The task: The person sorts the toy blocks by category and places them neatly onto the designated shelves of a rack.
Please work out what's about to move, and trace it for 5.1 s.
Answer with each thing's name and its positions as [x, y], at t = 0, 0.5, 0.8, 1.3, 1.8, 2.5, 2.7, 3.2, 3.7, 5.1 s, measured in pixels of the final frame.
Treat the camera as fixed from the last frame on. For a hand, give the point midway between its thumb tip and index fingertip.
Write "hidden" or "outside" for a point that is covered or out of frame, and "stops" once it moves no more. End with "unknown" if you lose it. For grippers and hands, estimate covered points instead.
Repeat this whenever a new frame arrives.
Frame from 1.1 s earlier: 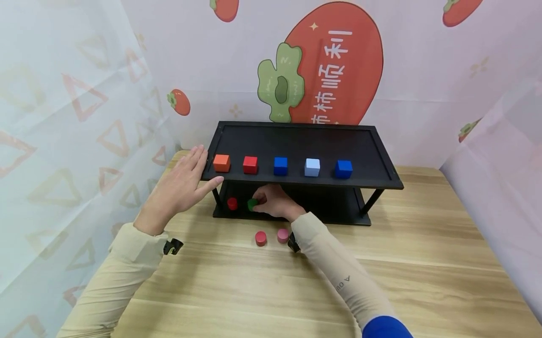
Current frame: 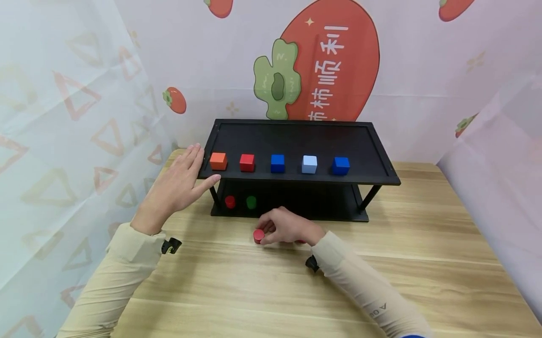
red cylinder block: [259, 236] [258, 236] [259, 236] [262, 229] [271, 212] [273, 202] stops
light pink cylinder block: [281, 233] [281, 233] [281, 233] [281, 233] [281, 233] [281, 233] [281, 233] [281, 233] [281, 233] [291, 220]
right hand: [257, 239] [256, 241] [256, 241] [260, 233] [269, 214] [272, 204] [272, 204] [278, 205] [282, 226] [289, 224]

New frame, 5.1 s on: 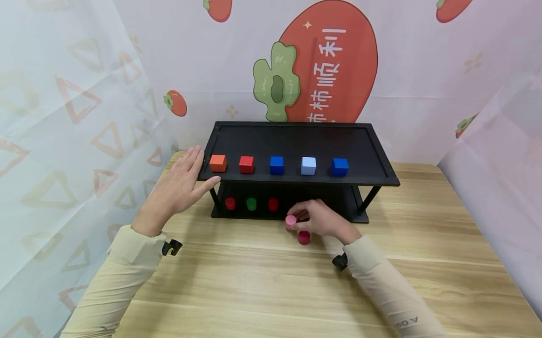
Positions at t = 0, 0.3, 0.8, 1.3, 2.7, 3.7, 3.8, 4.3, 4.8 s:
light pink cylinder block: [290, 222] [297, 213] [297, 205] stops
magenta cylinder block: [304, 238] [304, 238] [304, 238] [304, 238] [305, 237] [321, 207] stops
right hand: [288, 225] [295, 214] [296, 209] [296, 208] [304, 241] [322, 209] stops

